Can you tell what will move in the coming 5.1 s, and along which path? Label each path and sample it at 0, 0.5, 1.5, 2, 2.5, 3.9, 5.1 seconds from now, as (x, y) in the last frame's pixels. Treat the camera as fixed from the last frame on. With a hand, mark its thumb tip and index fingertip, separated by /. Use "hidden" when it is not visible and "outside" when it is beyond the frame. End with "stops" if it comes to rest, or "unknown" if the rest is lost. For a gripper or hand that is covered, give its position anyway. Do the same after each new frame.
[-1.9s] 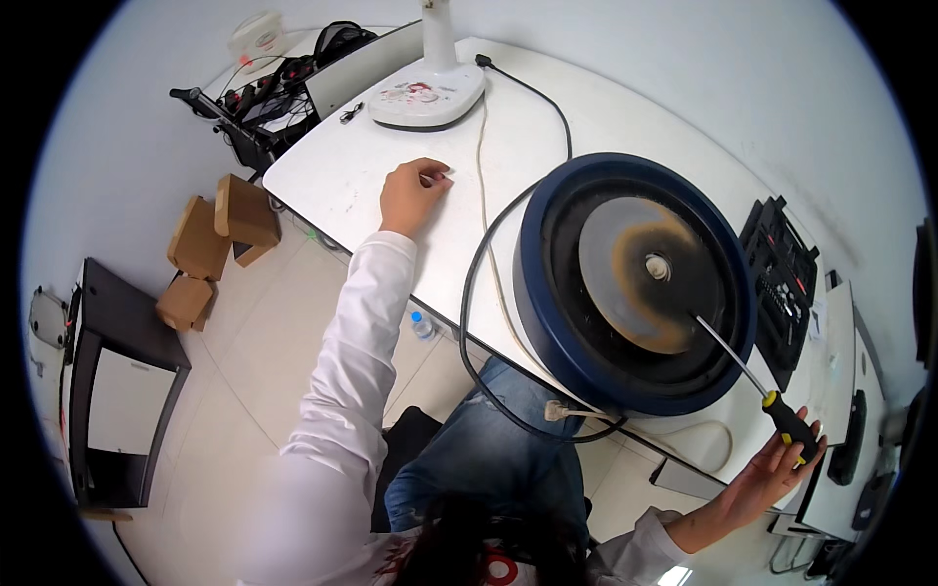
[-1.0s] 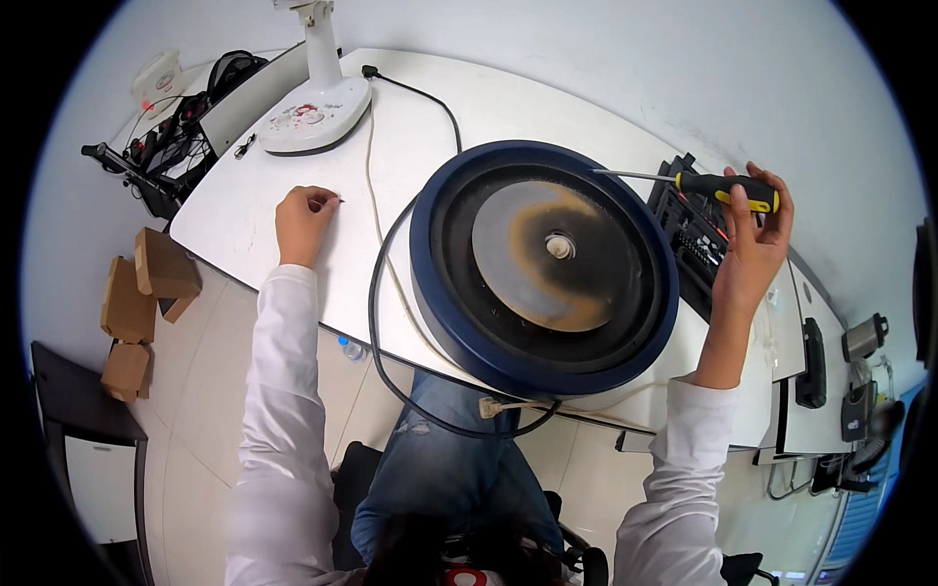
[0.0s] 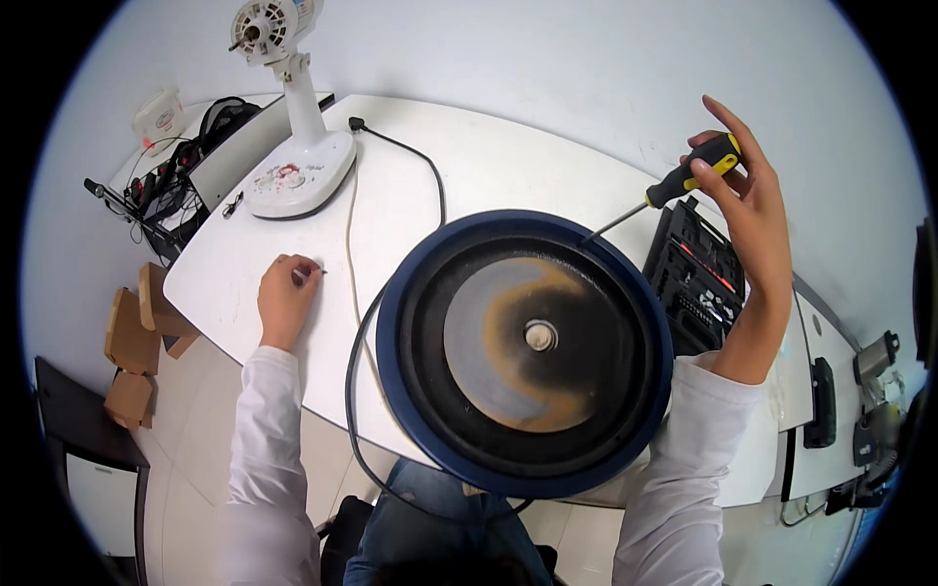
left hand: (317, 273)/(313, 271) (394, 192)/(389, 188) (396, 201)/(398, 201) (401, 205)/(405, 205) stops
right hand: (693, 161)/(702, 103) (711, 163)/(723, 117) (698, 138)/(734, 110) (697, 129)/(720, 102) (680, 136)/(710, 106) (704, 135)/(725, 104) (708, 129)/(724, 106)

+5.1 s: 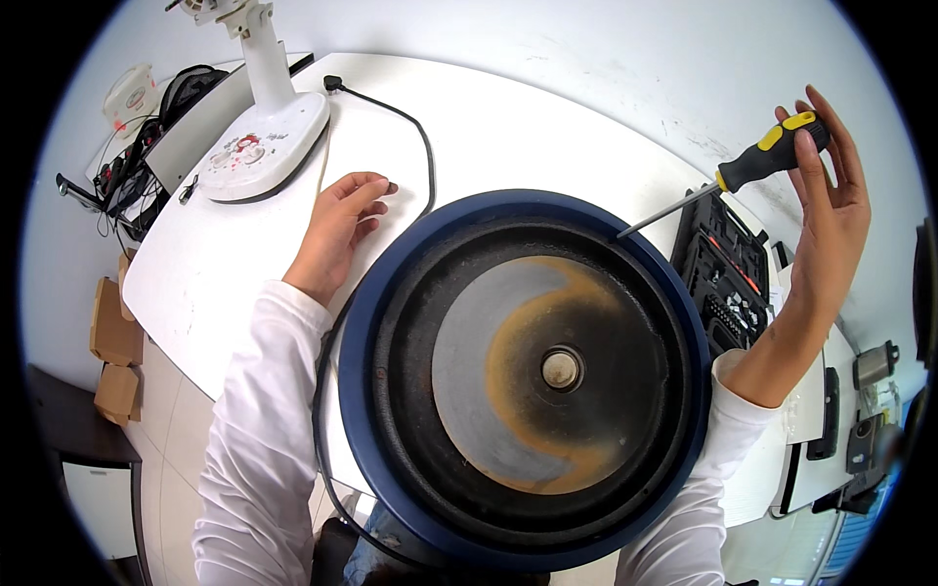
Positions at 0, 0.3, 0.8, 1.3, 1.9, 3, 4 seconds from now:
right hand: (796, 126)/(805, 100) (791, 125)/(802, 93) (788, 142)/(810, 95) (801, 146)/(812, 89) (787, 137)/(803, 88) (756, 126)/(804, 87) (786, 124)/(811, 97)

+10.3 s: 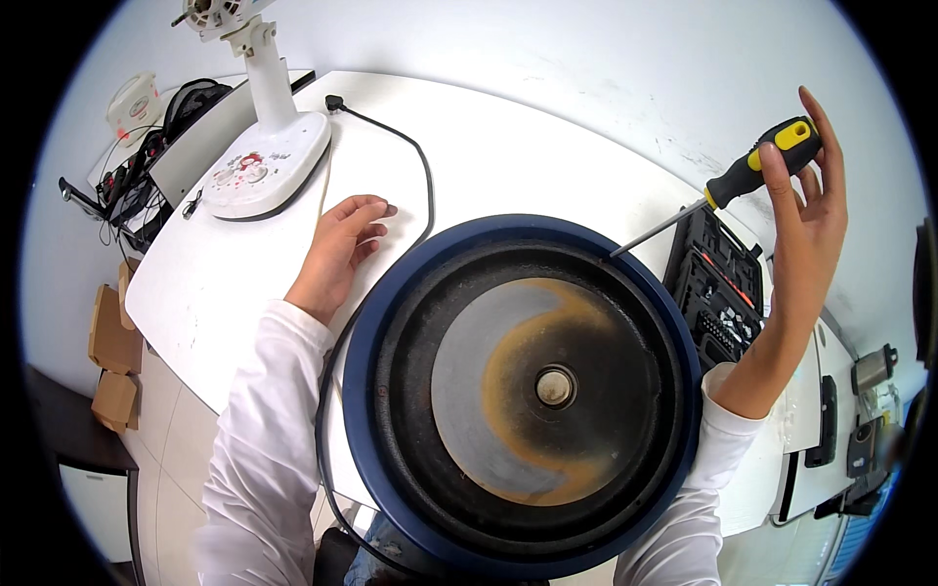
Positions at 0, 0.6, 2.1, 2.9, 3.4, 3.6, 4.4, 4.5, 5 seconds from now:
black and yellow screwdriver: (711, 198) (706, 197) (720, 186) (694, 187) (671, 183) (666, 181) (710, 266) (693, 259) (670, 256)
small metal screw: hidden hidden (595, 243) (474, 263) (434, 225) (428, 229) (393, 225) (390, 225) (379, 224)
right hand: (764, 148)/(798, 107) (748, 150)/(793, 98) (773, 147)/(822, 108) (787, 176)/(811, 119) (778, 201)/(812, 146) (769, 199)/(808, 146) (801, 193)/(800, 104) (791, 194)/(793, 102) (760, 195)/(782, 96)

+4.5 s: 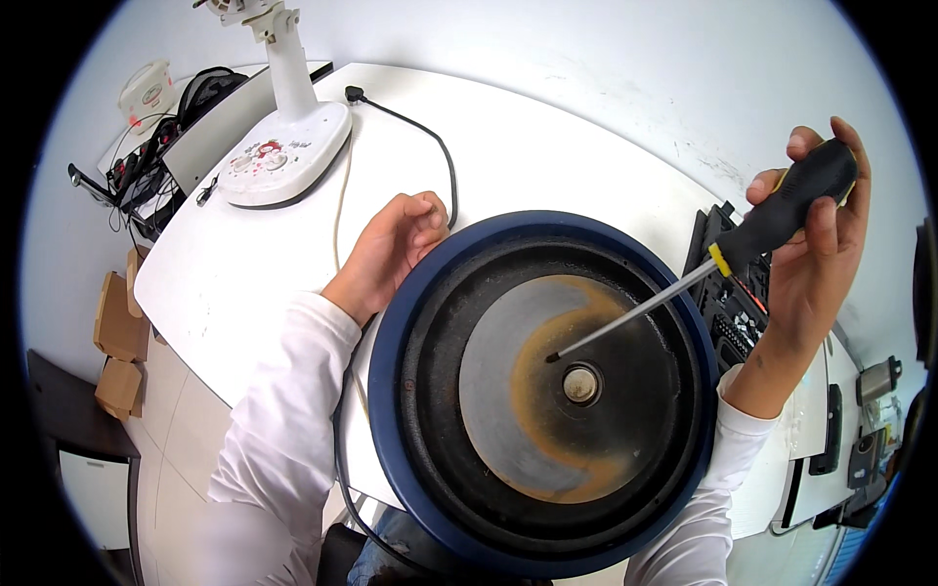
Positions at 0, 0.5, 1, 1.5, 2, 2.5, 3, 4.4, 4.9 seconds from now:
black and yellow screwdriver: (720, 261) (699, 257) (700, 252) (699, 246) (711, 262) (721, 278) (727, 289) (739, 362) (705, 369)
left hand: (426, 196)/(427, 223) (408, 199)/(403, 215) (403, 197)/(407, 209) (400, 201)/(406, 207) stops
right hand: (814, 203)/(816, 115) (786, 202)/(807, 108) (782, 187)/(803, 110) (784, 192)/(806, 113) (795, 191)/(812, 115) (798, 198)/(812, 120) (811, 212)/(821, 122) (790, 377)/(873, 256) (773, 399)/(835, 283)

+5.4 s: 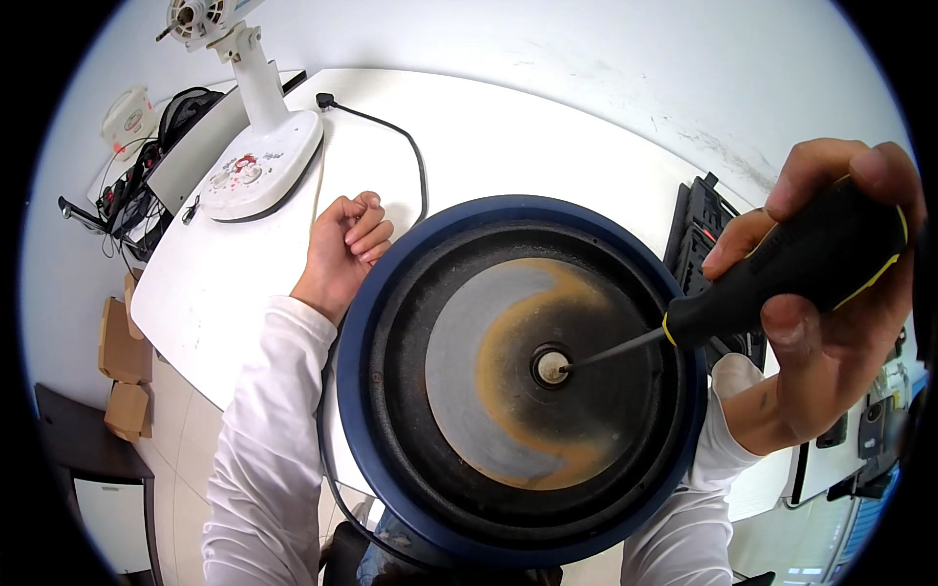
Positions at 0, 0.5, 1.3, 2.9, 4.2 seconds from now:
black and yellow screwdriver: (670, 330) (680, 290) (687, 326) (699, 292) (607, 250)
left hand: (364, 206)/(371, 204) (366, 205)/(373, 204) (367, 207)/(376, 204) (367, 208)/(377, 205) (384, 202)/(394, 193)
right hand: (747, 343)/(837, 138) (745, 203)/(790, 96) (781, 261)/(837, 131) (811, 219)/(829, 122) (803, 159)/(739, 59)

